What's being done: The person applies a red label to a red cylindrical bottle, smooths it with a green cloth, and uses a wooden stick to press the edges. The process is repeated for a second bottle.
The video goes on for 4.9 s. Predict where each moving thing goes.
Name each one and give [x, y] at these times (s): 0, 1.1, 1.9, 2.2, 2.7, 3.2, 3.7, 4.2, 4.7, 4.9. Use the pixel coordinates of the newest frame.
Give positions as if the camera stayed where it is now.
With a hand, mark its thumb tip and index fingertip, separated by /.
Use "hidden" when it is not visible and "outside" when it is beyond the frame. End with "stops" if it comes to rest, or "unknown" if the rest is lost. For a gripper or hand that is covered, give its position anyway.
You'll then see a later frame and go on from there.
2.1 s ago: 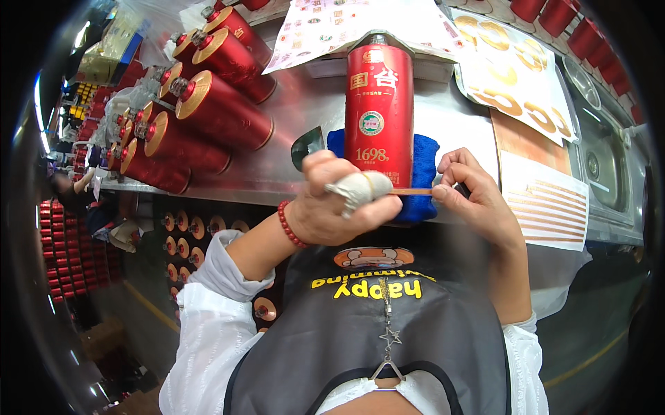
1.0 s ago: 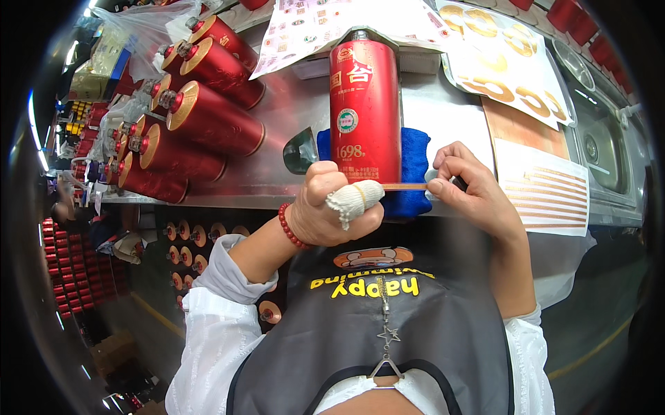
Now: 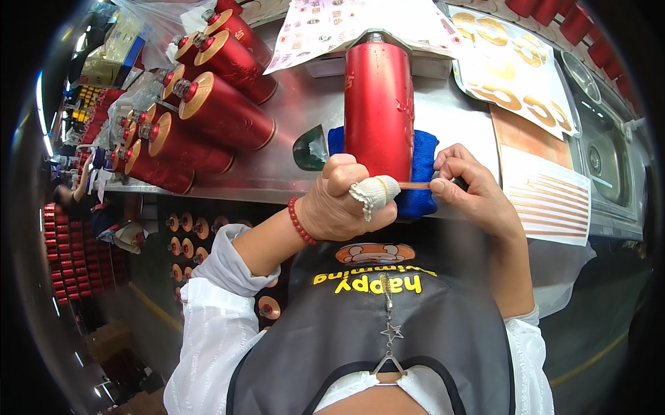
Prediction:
thin gold strip label: [412, 186] [395, 185] [406, 185] [391, 185] [377, 185] [386, 187] [397, 187] [389, 186] stops
left hand: [373, 205]/[384, 209] [362, 201]/[373, 207] [386, 204]/[393, 196] [364, 205]/[372, 207] [375, 191]/[358, 150] [374, 179]/[355, 136] [371, 209]/[383, 206] [359, 205]/[369, 203] [345, 207]/[359, 199] [348, 204]/[365, 194]
right hand: [430, 187]/[445, 191] [417, 187]/[433, 189] [415, 187]/[432, 187] [414, 190]/[429, 190] [418, 196]/[432, 190] [403, 197]/[416, 191] [402, 197]/[417, 191] [405, 195]/[419, 188] [406, 196]/[418, 188] [439, 170]/[443, 144]

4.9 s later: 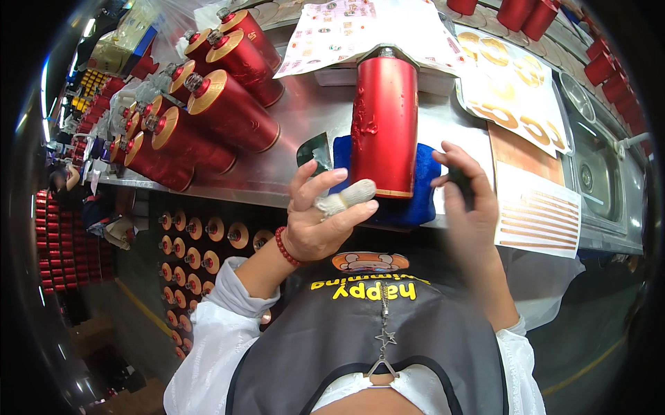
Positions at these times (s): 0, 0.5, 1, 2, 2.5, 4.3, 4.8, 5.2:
red bottle with gold shoulder: [384, 126] [388, 123] [391, 114] [402, 122] [196, 170] [205, 156] stops
thin gold strip label: [391, 193] [376, 192] hidden hidden hidden hidden hidden hidden
dark green scraper: [460, 185] [414, 201] [422, 203] hidden hidden hidden hidden hidden
red bottle with red shoulder: hidden hidden hidden hidden hidden [280, 51] [296, 140] [314, 139]
left hand: [352, 208]/[370, 200] [386, 200]/[367, 140] [403, 198]/[408, 148] [399, 45]/[407, 64] [161, 143]/[155, 146] [381, 165]/[368, 139] [316, 166]/[251, 109] [287, 166]/[258, 106]
right hand: [441, 181]/[446, 157] [415, 177]/[416, 167] [420, 187]/[421, 177] [403, 199]/[422, 146] [376, 171]/[359, 134] outside [281, 109]/[286, 89] [514, 86]/[499, 72]

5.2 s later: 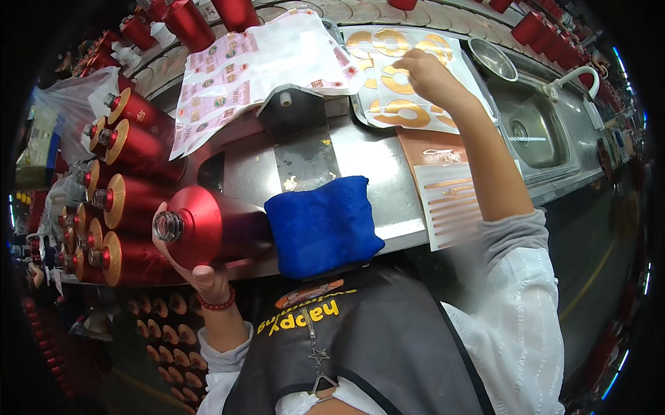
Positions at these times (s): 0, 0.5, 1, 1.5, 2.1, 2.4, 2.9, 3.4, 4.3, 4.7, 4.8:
red bottle with red shoulder: [213, 228] [211, 233] [214, 223] [208, 228] [203, 230] [171, 263] [171, 263] [170, 253] stops
gold ring label: [399, 80] [466, 85] [482, 82] [193, 177] [208, 160] [132, 229] [201, 207] [205, 208] [207, 208] [209, 212] [209, 213]
left hand: [196, 273]/[159, 206] [195, 279]/[160, 211] [219, 267]/[190, 181] [199, 260]/[197, 175] [182, 247]/[180, 185] [119, 278]/[149, 191] [186, 234]/[182, 228] [187, 239]/[175, 197] [193, 241]/[179, 193] stops
right hand: [409, 76]/[389, 66] [476, 82]/[481, 80] [477, 68]/[479, 73] [189, 160]/[188, 161] [200, 143]/[203, 155] [117, 248]/[134, 230] [206, 211]/[208, 199] [215, 173]/[210, 181] [215, 223]/[224, 181] [213, 223]/[217, 176] [214, 223]/[217, 180]

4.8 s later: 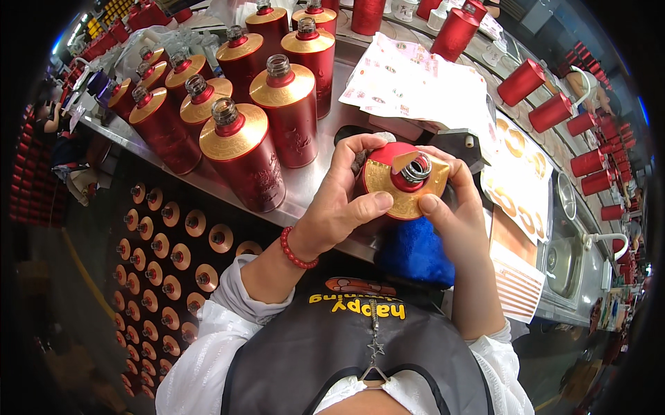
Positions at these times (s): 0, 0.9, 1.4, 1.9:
left hand: [392, 198]/[382, 143] [374, 171]/[382, 139] [368, 170]/[386, 142] [378, 170]/[392, 144]

